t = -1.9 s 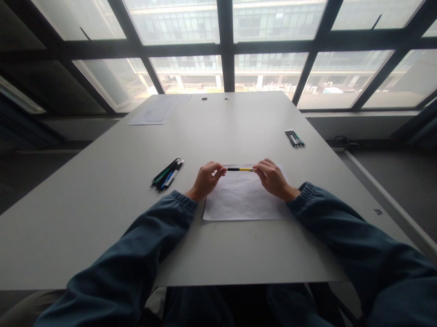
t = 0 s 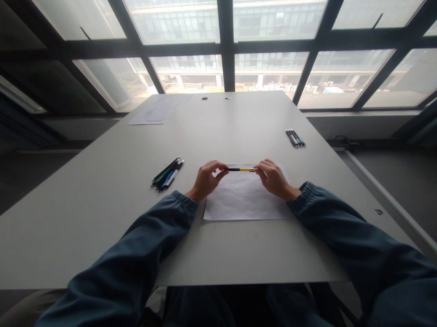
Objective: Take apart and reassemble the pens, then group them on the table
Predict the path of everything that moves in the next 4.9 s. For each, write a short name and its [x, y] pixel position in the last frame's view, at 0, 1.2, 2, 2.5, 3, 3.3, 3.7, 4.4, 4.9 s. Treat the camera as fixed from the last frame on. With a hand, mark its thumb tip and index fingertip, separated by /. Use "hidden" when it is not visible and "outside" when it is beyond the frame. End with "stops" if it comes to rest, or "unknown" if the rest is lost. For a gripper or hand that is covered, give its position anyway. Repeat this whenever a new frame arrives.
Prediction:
yellow pen with black grip: [241, 170] [241, 170] [241, 171] [241, 169] [241, 171] [241, 171] [241, 172] [249, 172] [268, 170]
left hand: [230, 172]/[228, 169] [231, 172]/[229, 169] [228, 169]/[225, 178] [231, 173]/[229, 168] [226, 168]/[224, 181] [229, 169]/[225, 180] [229, 171]/[226, 178] [226, 173]/[228, 183] [224, 171]/[228, 182]
right hand: [255, 169]/[253, 174] [255, 169]/[253, 174] [255, 169]/[253, 175] [255, 169]/[252, 174] [255, 170]/[252, 175] [255, 170]/[253, 175] [255, 171]/[253, 176] [263, 159]/[260, 162] [278, 148]/[278, 157]

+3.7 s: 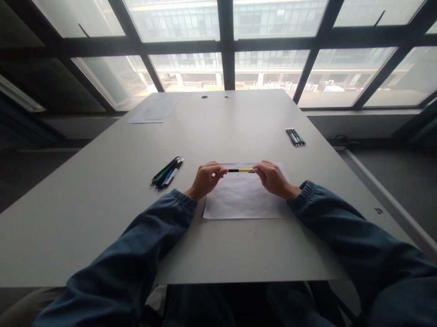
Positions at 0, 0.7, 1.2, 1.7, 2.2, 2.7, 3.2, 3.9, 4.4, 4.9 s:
yellow pen with black grip: [240, 171] [249, 171] [268, 169] [268, 172] [274, 167] [271, 162] [266, 165] [266, 164] [263, 169] [254, 173]
left hand: [228, 170]/[226, 177] [225, 172]/[228, 181] [224, 169]/[228, 181] [225, 170]/[228, 181] [235, 185]/[240, 171] [236, 192]/[238, 172] [236, 191]/[239, 171] [236, 191]/[239, 171] [235, 180]/[236, 164] [237, 178]/[236, 175]
right hand: [254, 169]/[253, 175] [262, 158]/[259, 161] [278, 147]/[278, 156] [277, 150]/[279, 158] [280, 148]/[271, 153] [263, 155]/[265, 160] [250, 169]/[256, 174] [250, 172]/[258, 175] [254, 168]/[250, 169] [250, 178]/[247, 172]

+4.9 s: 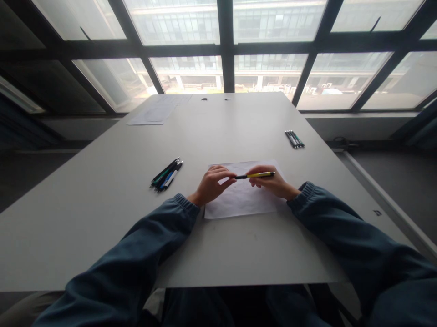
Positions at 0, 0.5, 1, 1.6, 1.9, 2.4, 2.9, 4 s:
yellow pen with black grip: [254, 175] [243, 166] [242, 166] [240, 166] [240, 167] [282, 134] [307, 135] [299, 139]
left hand: [237, 180]/[237, 177] [227, 170]/[227, 168] [226, 169]/[226, 167] [224, 166]/[223, 162] [223, 166]/[223, 162] [218, 161]/[217, 153] [216, 162]/[214, 154] [214, 162]/[214, 155]
right hand: [250, 181]/[247, 174] [264, 160]/[256, 162] [261, 162]/[254, 165] [255, 168]/[253, 165] [253, 171]/[251, 169] [289, 143]/[287, 141] [310, 143]/[309, 143] [308, 145]/[304, 143]

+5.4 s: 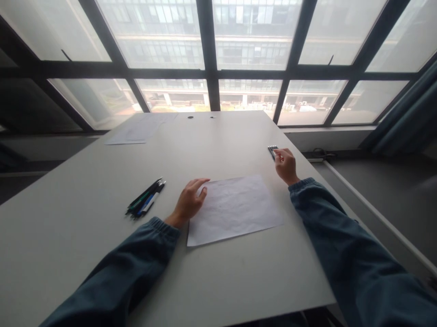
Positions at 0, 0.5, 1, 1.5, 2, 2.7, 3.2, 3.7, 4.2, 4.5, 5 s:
black pen: hidden hidden hidden hidden [152, 194] [157, 185] [215, 176] [224, 185] stops
left hand: [206, 187]/[210, 181] [214, 197]/[215, 183] [213, 198]/[214, 187] [181, 180]/[181, 174] [161, 185]/[156, 185] [158, 166]/[158, 164] [200, 174]/[199, 173] [207, 189]/[207, 185] stops
right hand: [277, 154]/[272, 151] [235, 195]/[228, 181] [235, 199]/[229, 187] [235, 199]/[229, 188] [238, 192]/[231, 186] [239, 189]/[233, 186] [238, 184]/[237, 179] [241, 186]/[242, 184] [241, 184]/[243, 183] stops

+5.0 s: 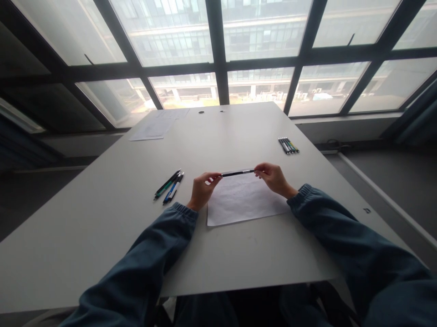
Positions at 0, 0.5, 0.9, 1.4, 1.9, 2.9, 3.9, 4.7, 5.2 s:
black pen: [238, 173] [238, 178] stops
left hand: [222, 177]/[221, 175] [222, 183]/[222, 181] [223, 184]/[223, 181] [223, 183]/[223, 181] [223, 183]/[223, 181] [224, 183]/[224, 181] [223, 183]/[224, 184] [224, 183]/[224, 186] [224, 183]/[224, 188]
right hand: [254, 171]/[255, 171] [256, 177]/[256, 176] [257, 178]/[257, 177] [257, 179]/[258, 178] [257, 179]/[258, 178] [258, 178]/[258, 179] stops

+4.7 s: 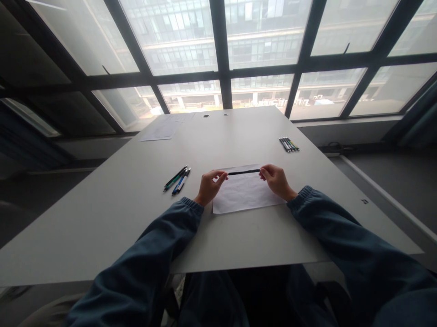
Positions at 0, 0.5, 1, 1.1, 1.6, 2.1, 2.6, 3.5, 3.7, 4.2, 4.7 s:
left hand: [228, 173]/[228, 177] [228, 173]/[228, 179] [228, 173]/[228, 180] [227, 172]/[228, 180] [227, 173]/[228, 181] [227, 173]/[227, 182] [227, 172]/[227, 182] [227, 173]/[225, 186] [227, 172]/[225, 186] stops
right hand: [260, 168]/[260, 173] [260, 168]/[260, 174] [260, 168]/[261, 175] [260, 168]/[261, 175] [260, 168]/[261, 176] [260, 168]/[261, 177] [261, 167]/[262, 178] [261, 168]/[264, 180] stops

